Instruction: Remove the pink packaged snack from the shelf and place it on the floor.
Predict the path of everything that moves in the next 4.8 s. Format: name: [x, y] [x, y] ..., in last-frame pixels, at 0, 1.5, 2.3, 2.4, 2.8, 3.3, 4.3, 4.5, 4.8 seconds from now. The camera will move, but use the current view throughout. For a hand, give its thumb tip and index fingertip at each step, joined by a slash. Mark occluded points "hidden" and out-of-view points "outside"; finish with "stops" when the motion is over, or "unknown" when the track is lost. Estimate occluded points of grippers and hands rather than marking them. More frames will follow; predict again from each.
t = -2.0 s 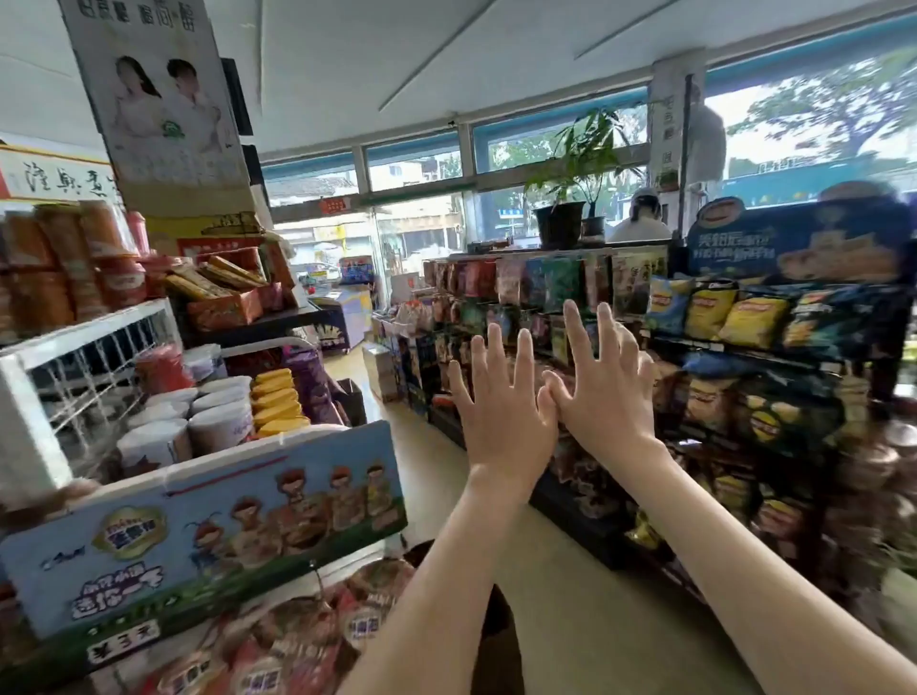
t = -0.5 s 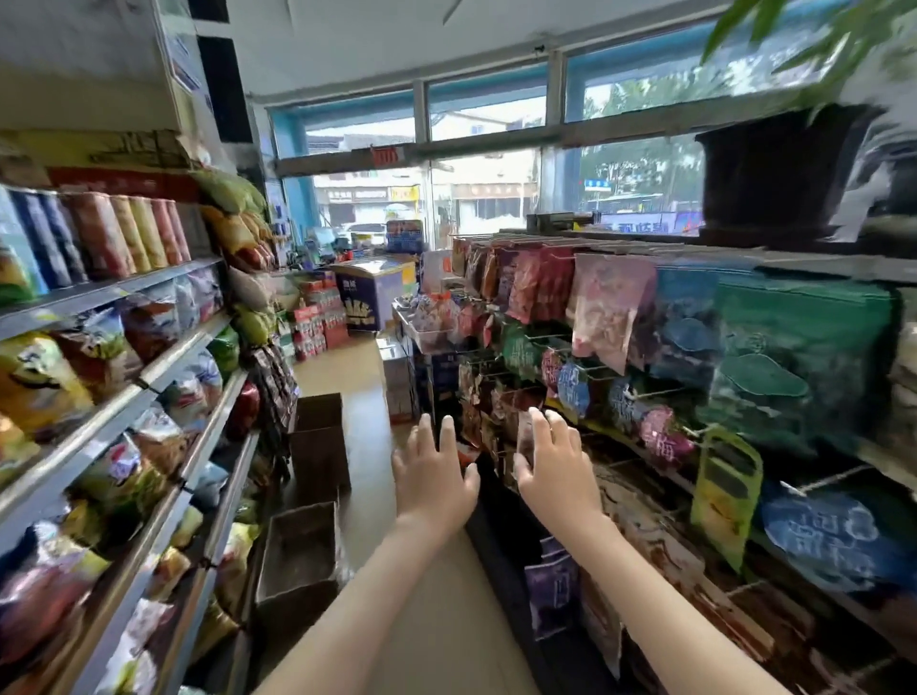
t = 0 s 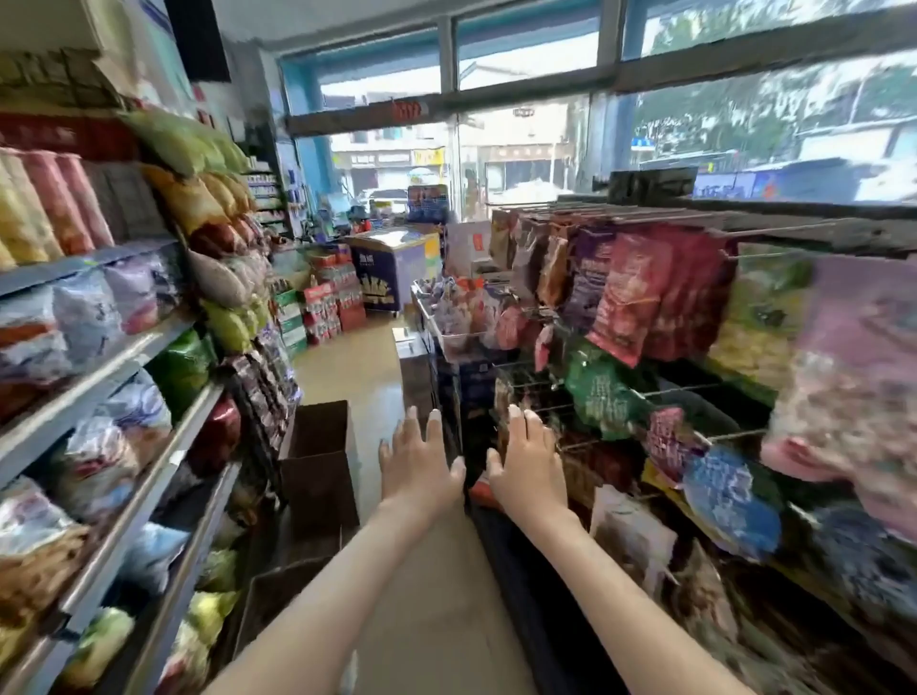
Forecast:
magenta plum snack pouch: hidden [496, 301] [474, 308] [471, 308] [470, 317] stops
coral-red plum snack pouch: hidden [491, 299] [491, 299] [491, 299] [491, 299] [492, 306] [465, 315] [466, 312] [469, 306]
left hand: [463, 452]/[435, 407] [487, 312]/[497, 289] [486, 294]/[485, 297] [484, 294]/[483, 296] [482, 302]/[482, 305] stops
right hand: [491, 449]/[514, 404] [493, 308]/[510, 294] [491, 289]/[492, 295] [489, 289]/[487, 294] [494, 310]/[494, 310] [512, 304]/[509, 305] [489, 312]/[487, 308] stops

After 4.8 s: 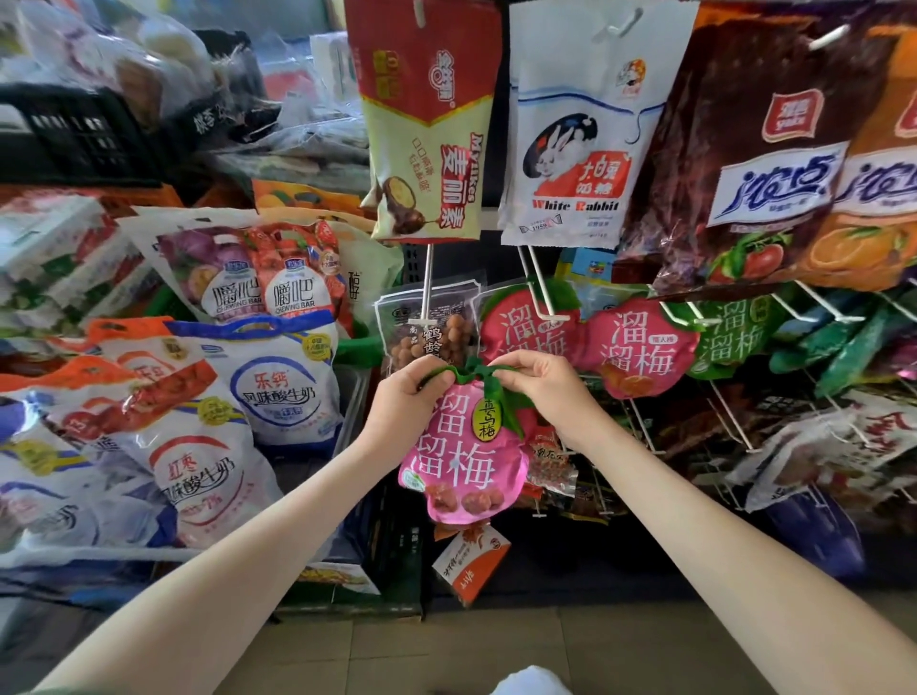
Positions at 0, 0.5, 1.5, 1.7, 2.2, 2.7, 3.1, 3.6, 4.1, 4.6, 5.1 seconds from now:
magenta plum snack pouch: [463, 450] [473, 453] [484, 448] [483, 440] [506, 471] [592, 530] [816, 577] outside outside [863, 670] [824, 666]
coral-red plum snack pouch: [521, 423] hidden hidden hidden hidden hidden hidden hidden hidden [907, 614] outside
coral-red plum snack pouch: [529, 324] [529, 324] [529, 324] [514, 341] [544, 381] [689, 496] hidden hidden hidden hidden [842, 611]
left hand: [450, 372]/[458, 378] [458, 382]/[467, 386] [470, 382]/[462, 393] [472, 370]/[468, 373] [498, 394]/[497, 403] [605, 451]/[605, 450] [865, 505]/[850, 504] outside outside [897, 630]/[886, 626] [845, 619]/[832, 608]
right hand: [492, 375]/[484, 368] [490, 392]/[486, 389] [539, 332]/[566, 277] [549, 312]/[558, 307] [560, 343]/[571, 359] [649, 451]/[659, 466] [879, 544]/[873, 503] outside outside outside [891, 640]/[885, 640]

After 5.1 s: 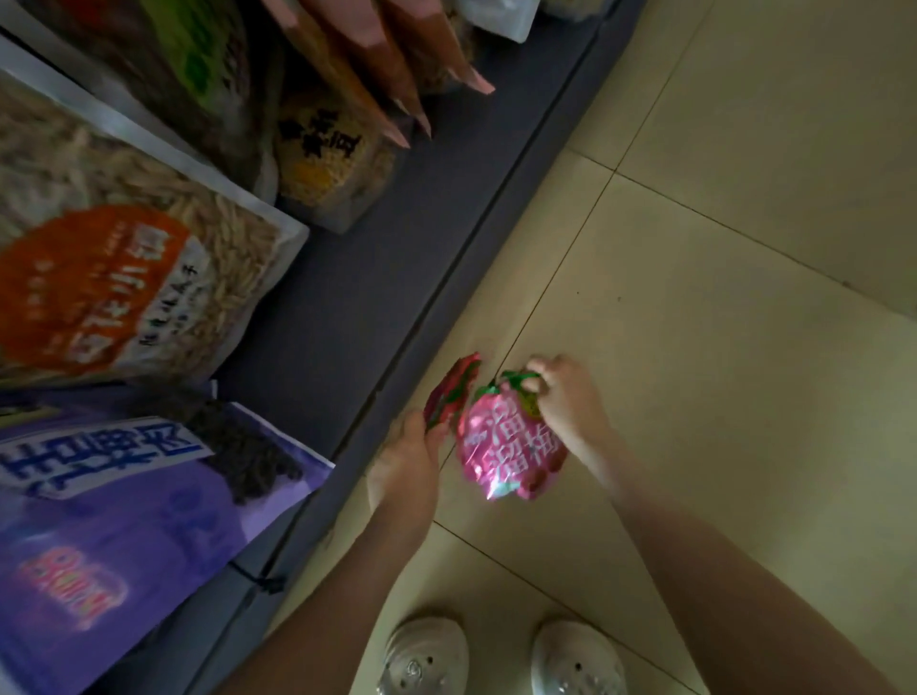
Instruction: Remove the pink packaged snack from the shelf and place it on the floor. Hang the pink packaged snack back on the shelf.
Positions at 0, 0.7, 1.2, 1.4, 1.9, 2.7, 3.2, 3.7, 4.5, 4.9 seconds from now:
magenta plum snack pouch: [510, 438] [544, 327] [548, 387] [550, 412] [550, 412] [550, 412] [550, 412] hidden hidden hidden
coral-red plum snack pouch: [473, 354] [479, 286] hidden hidden hidden hidden hidden hidden hidden hidden
coral-red plum snack pouch: [450, 393] [380, 438] [304, 661] [304, 661] hidden hidden hidden hidden hidden hidden
left hand: [444, 435]/[423, 428] [477, 426]/[437, 333] unknown
right hand: [527, 373]/[525, 371] [490, 336]/[480, 273] unknown

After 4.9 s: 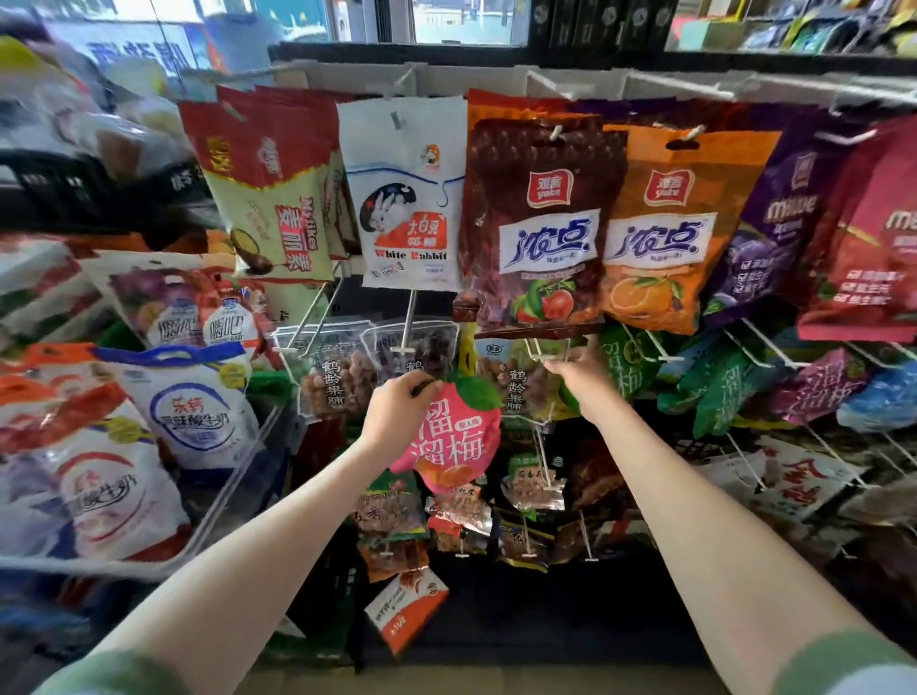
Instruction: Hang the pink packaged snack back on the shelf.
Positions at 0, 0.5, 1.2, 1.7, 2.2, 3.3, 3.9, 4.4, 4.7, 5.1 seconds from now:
pink plum pouch with orange fruit picture: [451, 431] [457, 434] [455, 465] [360, 490] [257, 478] [294, 457] [536, 520] outside outside outside
clear bag of dried fruit: [519, 375] [522, 384] [552, 445] [443, 467] [295, 420] [327, 381] [328, 392] stops
left hand: [439, 382]/[440, 387] [441, 381]/[444, 385] [449, 407]/[451, 417] [348, 435]/[348, 442] [233, 424]/[234, 427] [281, 399]/[286, 407] [535, 462]/[540, 469] [879, 599]/[862, 579] outside [891, 687]/[898, 674]
right hand: [542, 363]/[577, 336] [548, 358]/[548, 357] [582, 389]/[574, 402] [462, 414]/[454, 428] [325, 372]/[308, 387] [358, 339]/[350, 359] [553, 480]/[551, 460] outside outside outside

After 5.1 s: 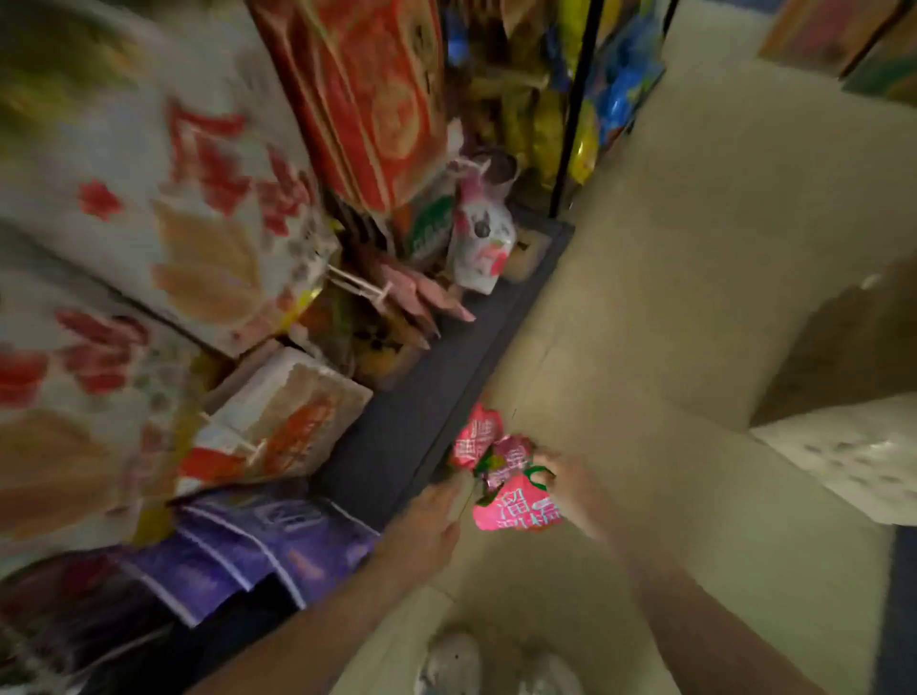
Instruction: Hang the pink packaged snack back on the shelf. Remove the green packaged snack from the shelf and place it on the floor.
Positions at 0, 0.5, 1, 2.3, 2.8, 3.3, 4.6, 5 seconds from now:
pink plum pouch with orange fruit picture: [519, 504] [482, 550] stops
left hand: [458, 520]/[461, 477] [450, 553]/[454, 510] [472, 542]/[450, 501] unknown
right hand: [534, 476]/[522, 465] [478, 504]/[472, 497] [491, 510]/[480, 486] unknown

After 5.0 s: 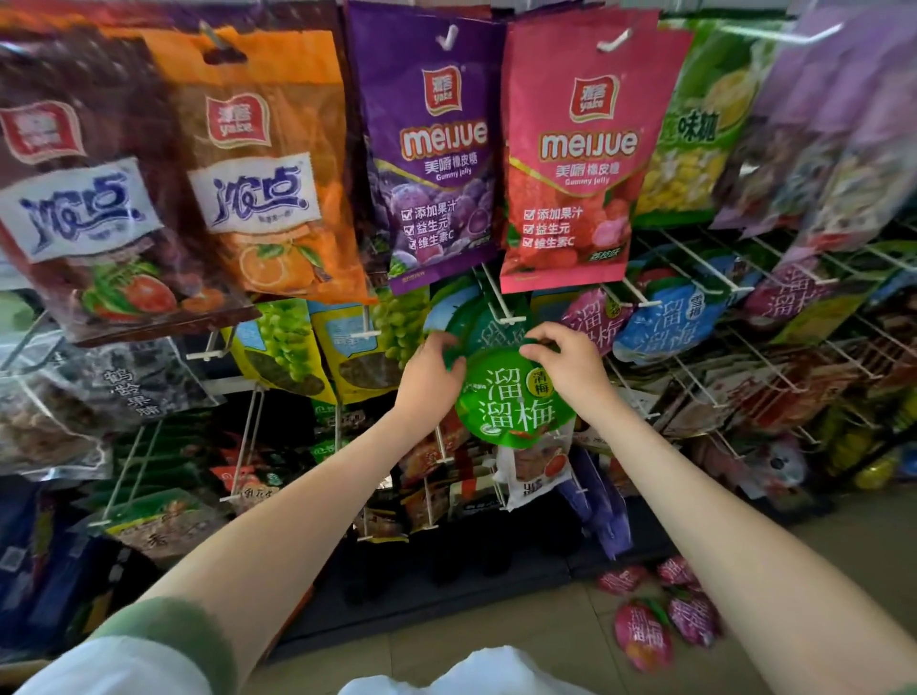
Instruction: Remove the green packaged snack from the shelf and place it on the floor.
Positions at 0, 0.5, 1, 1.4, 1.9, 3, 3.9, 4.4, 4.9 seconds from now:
bright green plum snack pouch: [514, 394] [513, 394] [517, 411] [523, 415] [537, 406] [541, 424] [556, 423] [547, 454] [600, 538]
teal-green plum snack pouch: [487, 328] [489, 328] [490, 360] [480, 396] [487, 386] [491, 408] [505, 415] [490, 452] hidden
teal-green plum snack pouch: hidden hidden hidden [477, 322] [481, 329] [496, 373] [497, 385] [474, 419] hidden
light blue plum snack pouch: hidden hidden hidden hidden hidden [474, 319] [483, 335] [488, 387] [556, 471]
left hand: [461, 355]/[451, 334] [469, 327]/[459, 322] [470, 345]/[475, 348] [475, 366]/[479, 373] [457, 331]/[440, 313] [437, 335]/[430, 314] [464, 316]/[456, 307] [466, 371]/[473, 362] [550, 481]/[561, 462]
right hand: [521, 346]/[520, 341] [523, 344]/[523, 340] [531, 351]/[529, 335] [527, 351]/[524, 345] [550, 345]/[547, 346] [554, 358]/[555, 357] [560, 357]/[559, 357] [531, 378]/[535, 369] [597, 476]/[598, 472]

